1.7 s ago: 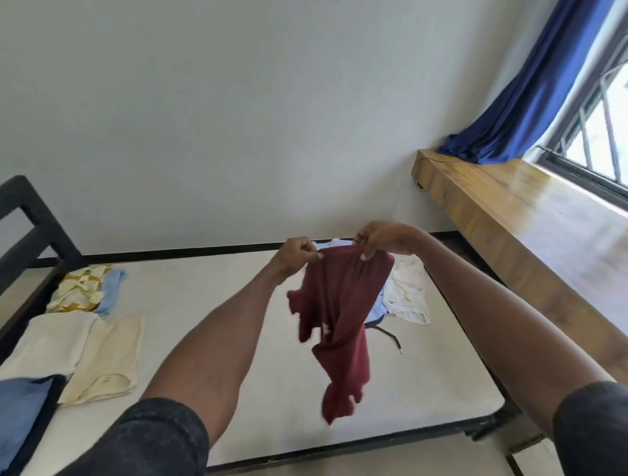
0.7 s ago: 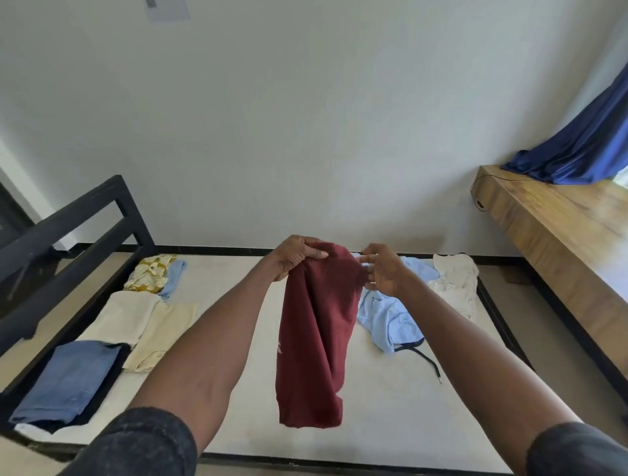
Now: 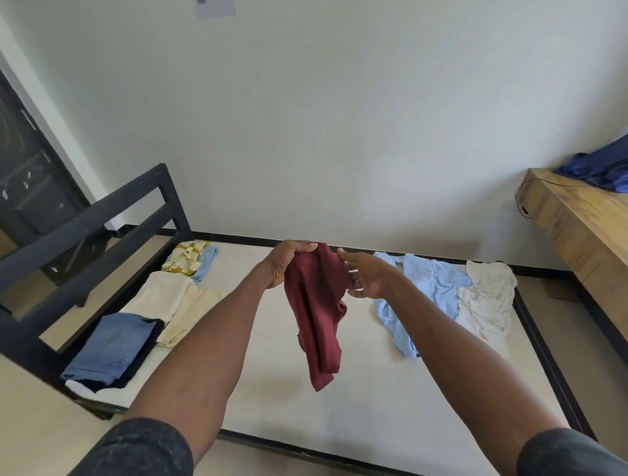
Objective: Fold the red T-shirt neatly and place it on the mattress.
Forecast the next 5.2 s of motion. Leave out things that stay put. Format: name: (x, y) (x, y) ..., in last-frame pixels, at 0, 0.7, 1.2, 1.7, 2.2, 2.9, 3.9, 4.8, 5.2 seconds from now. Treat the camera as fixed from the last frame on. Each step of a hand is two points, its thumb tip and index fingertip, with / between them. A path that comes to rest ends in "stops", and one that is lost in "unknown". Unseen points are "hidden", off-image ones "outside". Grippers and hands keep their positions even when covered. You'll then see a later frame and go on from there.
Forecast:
red T-shirt: (317, 304) (223, 309) (227, 283) (242, 291) (246, 272) (260, 266) (274, 292) (274, 334) (268, 330)
left hand: (318, 249)/(327, 251) (240, 241)/(250, 244) (198, 290)/(208, 279) (209, 245)/(213, 245) (203, 219)/(209, 222) (230, 221)/(230, 230) (229, 317)/(233, 320) (244, 367)/(245, 367) (217, 357)/(200, 352)
right hand: (336, 255)/(340, 272) (258, 246)/(258, 246) (280, 218)/(268, 209) (316, 233)/(310, 227) (300, 239)/(303, 243) (318, 232)/(313, 237) (317, 327)/(312, 325) (286, 376)/(284, 366) (258, 352)/(256, 349)

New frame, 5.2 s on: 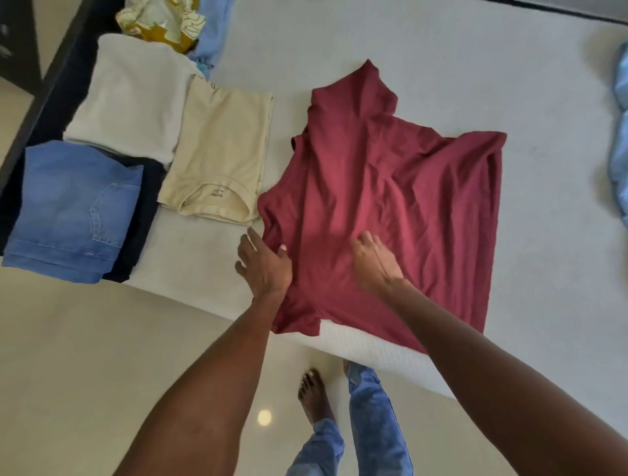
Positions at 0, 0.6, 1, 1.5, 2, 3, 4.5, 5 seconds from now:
red T-shirt: (381, 211) (375, 209) (373, 221) (373, 229) (377, 221) (386, 218) (380, 214) (386, 233)
left hand: (280, 250)/(246, 236) (281, 262)/(255, 263) (268, 309)/(262, 304) (262, 338)/(252, 325) (378, 272)/(376, 263) (410, 146)/(411, 143) (450, 280)/(445, 281) (384, 348)/(385, 320)
right hand: (363, 257)/(354, 243) (409, 272)/(438, 257) (372, 345)/(383, 315) (415, 351)/(422, 352) (480, 296)/(483, 302) (525, 158)/(539, 153) (490, 296)/(490, 308) (497, 377)/(499, 370)

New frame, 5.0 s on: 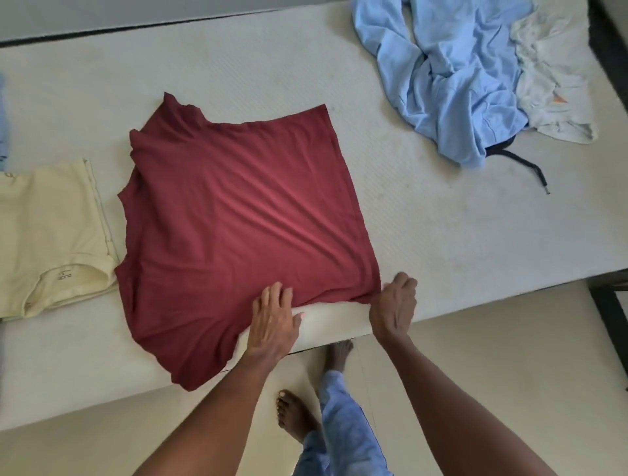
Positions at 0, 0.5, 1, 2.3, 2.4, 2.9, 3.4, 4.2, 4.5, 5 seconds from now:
red T-shirt: (245, 226) (241, 230) (243, 237) (236, 181) (237, 182) (225, 178) (221, 175) (225, 185) (231, 188) (236, 188)
left hand: (300, 324)/(289, 300) (232, 338)/(234, 314) (228, 353)/(227, 339) (149, 171)/(155, 180) (159, 196)/(159, 209) (141, 226)/(147, 238) (118, 224)/(140, 228) (112, 237)/(125, 247) (129, 263)/(114, 251) (249, 245)/(237, 225)
right hand: (390, 290)/(391, 284) (364, 294)/(376, 294) (376, 318)/(365, 294) (329, 189)/(326, 181) (314, 213)/(304, 206) (187, 201)/(200, 192) (172, 176)/(178, 183) (295, 228)/(305, 234) (329, 236)/(350, 231) (349, 220)/(350, 218)

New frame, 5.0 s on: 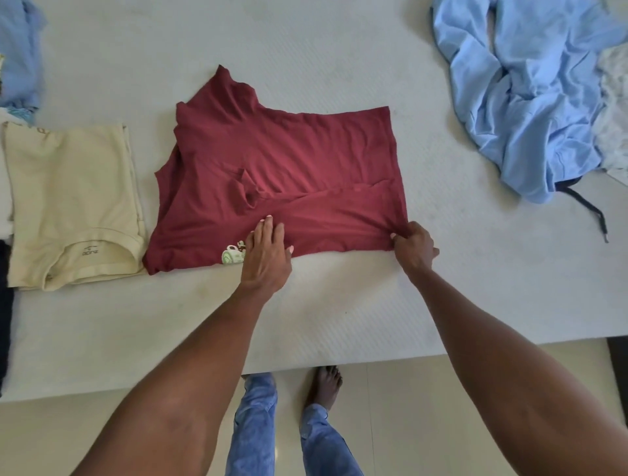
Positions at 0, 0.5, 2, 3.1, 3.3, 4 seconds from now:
left hand: (287, 247)/(277, 224) (286, 255)/(275, 237) (219, 205)/(204, 191) (187, 164)/(184, 179) (190, 211)/(184, 206) (240, 180)/(250, 167)
right hand: (397, 238)/(399, 236) (416, 259)/(412, 258) (328, 195)/(338, 179) (244, 174)/(240, 177) (247, 205)/(253, 216) (318, 176)/(318, 170)

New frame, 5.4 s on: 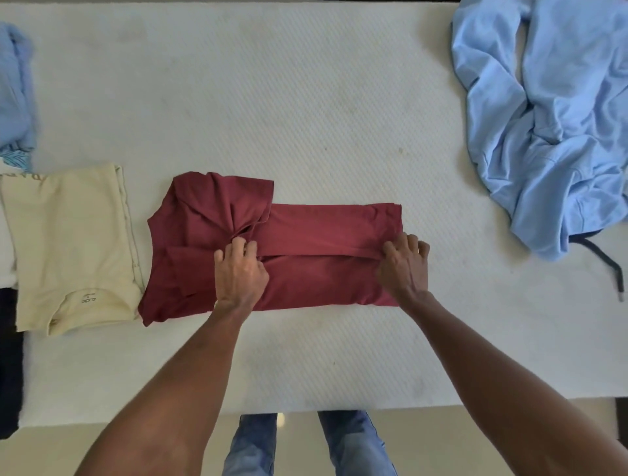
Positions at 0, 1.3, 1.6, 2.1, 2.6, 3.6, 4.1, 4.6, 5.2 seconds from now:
red T-shirt: (285, 253) (287, 254) (290, 254) (295, 253) (291, 250) (292, 253) (277, 250) (265, 250) (244, 255)
left hand: (250, 265)/(250, 252) (171, 261)/(178, 265) (159, 210)/(141, 212) (138, 217)/(144, 227) (171, 279)/(167, 272) (212, 261)/(202, 234) (314, 282)/(299, 246) (410, 304)/(374, 258) (294, 281)/(305, 265)
right hand: (396, 263)/(391, 257) (196, 270)/(192, 259) (210, 263)/(206, 262) (235, 281)/(228, 287) (235, 284)/(240, 285) (297, 268)/(326, 254) (378, 271)/(377, 250) (382, 222)/(384, 200) (319, 191)/(321, 210)

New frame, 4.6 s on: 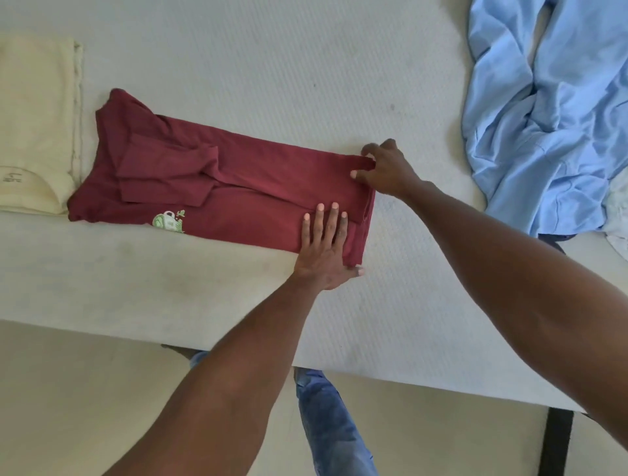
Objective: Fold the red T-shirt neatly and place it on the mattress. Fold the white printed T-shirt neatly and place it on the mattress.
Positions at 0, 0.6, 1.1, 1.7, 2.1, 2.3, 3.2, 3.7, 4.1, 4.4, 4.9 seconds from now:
red T-shirt: (231, 186) (210, 177) (201, 182) (214, 181) (180, 148) (109, 66) (28, 117) stops
left hand: (365, 267)/(339, 211) (240, 197)/(256, 184) (66, 189)/(82, 174) (103, 200)/(103, 217) (13, 159)/(9, 154) outside outside outside outside outside outside
right hand: (355, 173)/(364, 154) (285, 97)/(286, 126) (86, 98)/(93, 117) (110, 123)/(123, 100) (82, 56)/(87, 46) outside outside outside outside outside outside

